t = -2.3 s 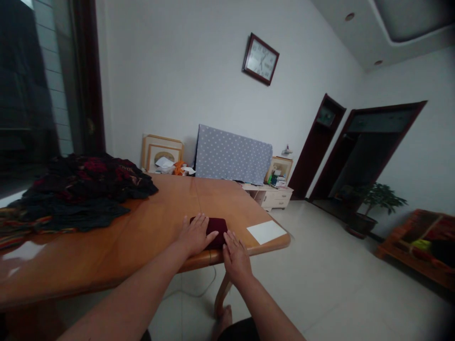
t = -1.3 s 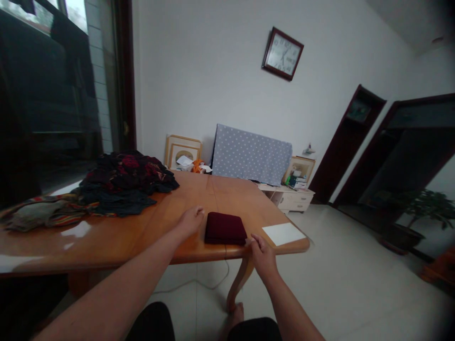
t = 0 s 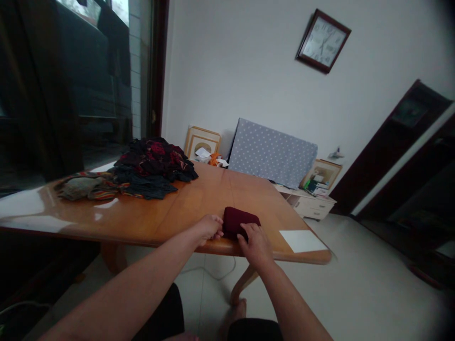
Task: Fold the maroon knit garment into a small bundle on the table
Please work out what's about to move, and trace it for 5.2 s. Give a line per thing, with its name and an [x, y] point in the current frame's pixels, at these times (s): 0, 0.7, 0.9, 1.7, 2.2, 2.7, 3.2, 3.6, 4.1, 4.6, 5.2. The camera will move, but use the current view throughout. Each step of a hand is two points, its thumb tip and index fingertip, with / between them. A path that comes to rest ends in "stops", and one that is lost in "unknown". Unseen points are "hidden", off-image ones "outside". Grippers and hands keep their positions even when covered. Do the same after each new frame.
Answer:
left hand: [224, 228]/[223, 225] [228, 221]/[228, 222] [231, 222]/[229, 224] [226, 207]/[226, 217] [222, 212]/[223, 222] [229, 217]/[227, 224] [229, 218]/[228, 225] [225, 214]/[225, 217] [241, 222]/[242, 211] [243, 225]/[240, 212] [241, 227]/[238, 212]
right hand: [242, 236]/[241, 225] [240, 238]/[241, 225] [240, 238]/[240, 225] [240, 239]/[240, 225] [240, 239]/[240, 225] [240, 239]/[241, 225] [240, 239]/[241, 224] [240, 241]/[240, 226] [240, 247]/[239, 227] [270, 217]/[264, 214] [244, 218]/[247, 213]

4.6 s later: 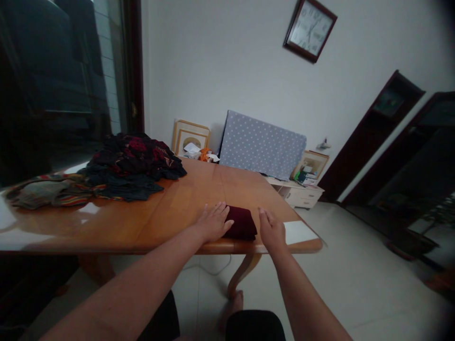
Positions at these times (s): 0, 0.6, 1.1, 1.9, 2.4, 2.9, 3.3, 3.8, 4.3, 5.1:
maroon knit garment: [238, 223] [232, 220] [231, 220] [235, 221] [235, 221] [235, 221] [238, 218] [252, 213] [248, 215] [249, 218]
left hand: [234, 222]/[231, 209] [233, 225]/[229, 208] [233, 224]/[229, 208] [211, 214]/[214, 211] [222, 237]/[229, 222] [223, 232]/[230, 225] [228, 228]/[231, 222] [230, 235]/[234, 222] [221, 235]/[219, 236] [234, 226]/[237, 223]
right hand: [262, 212]/[256, 209] [235, 215]/[239, 209] [236, 214]/[239, 208] [261, 228]/[259, 223] [264, 234]/[262, 228] [251, 235]/[249, 241] [244, 220]/[237, 223] [253, 216]/[253, 214] [256, 225]/[252, 216] [276, 223]/[273, 221]

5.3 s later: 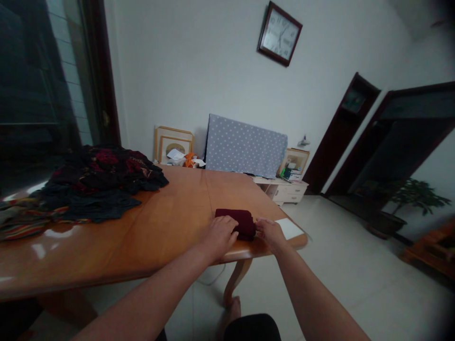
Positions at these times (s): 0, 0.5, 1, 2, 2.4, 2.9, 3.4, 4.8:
maroon knit garment: [236, 223] [237, 219] [238, 219] [240, 224] [241, 224] [240, 224] [245, 226] [239, 224]
left hand: [236, 235]/[239, 228] [245, 232]/[247, 227] [245, 236]/[250, 233] [252, 208]/[246, 214] [253, 211]/[248, 214] [252, 210]/[249, 212] [251, 211]/[251, 214] [218, 220]/[220, 220]
right hand: [258, 222]/[255, 221] [252, 221]/[250, 219] [251, 221]/[251, 221] [252, 217]/[251, 214] [255, 218]/[250, 214] [252, 219]/[246, 215] [258, 215]/[256, 217] [257, 227]/[260, 227]

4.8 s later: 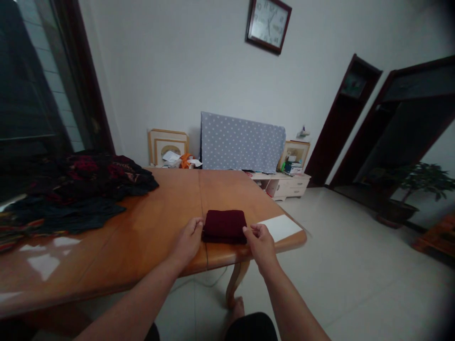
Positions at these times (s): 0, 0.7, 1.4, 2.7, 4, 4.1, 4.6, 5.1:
maroon knit garment: [225, 226] [225, 228] [224, 228] [220, 230] [217, 229] [217, 229] [218, 229] [214, 231]
left hand: [203, 223]/[206, 223] [200, 226]/[206, 225] [205, 237]/[203, 242] [200, 220]/[197, 222] [202, 216]/[204, 216] [202, 217]/[202, 218] [205, 217]/[205, 219] [213, 219]/[214, 218]
right hand: [246, 228]/[251, 228] [247, 233]/[250, 229] [247, 236]/[250, 232] [223, 222]/[231, 213] stops

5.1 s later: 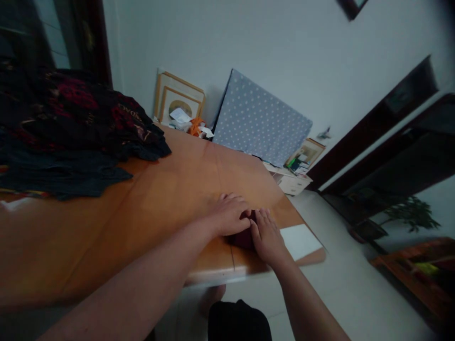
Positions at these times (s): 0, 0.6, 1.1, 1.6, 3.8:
maroon knit garment: [244, 233] [252, 228] [256, 229] [254, 225] hidden
left hand: [249, 222]/[249, 219] [245, 225]/[248, 221] [248, 218]/[248, 214] [236, 194]/[235, 196] [238, 211]/[236, 215]
right hand: [252, 223]/[256, 211] [263, 226]/[268, 213] [271, 234]/[273, 218] [259, 248]/[257, 233] unknown

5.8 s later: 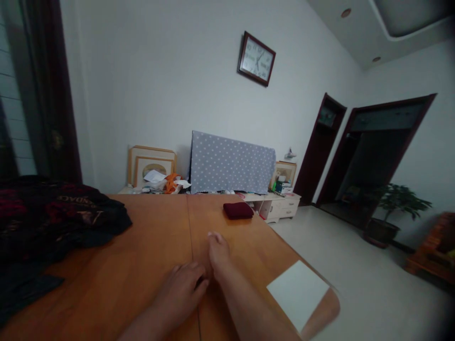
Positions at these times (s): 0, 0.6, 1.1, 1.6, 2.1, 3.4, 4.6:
dark blue-gray garment: [23, 289] [23, 289] [23, 289] [23, 289] [16, 291] [115, 317] outside
left hand: [204, 281]/[204, 286] [186, 266]/[185, 270] [167, 263]/[168, 268] unknown
right hand: [210, 234]/[207, 233] [202, 248]/[206, 259] [196, 257]/[196, 262] [197, 258]/[196, 259] [197, 260]/[195, 258] [196, 255]/[199, 266] [195, 259]/[198, 265]

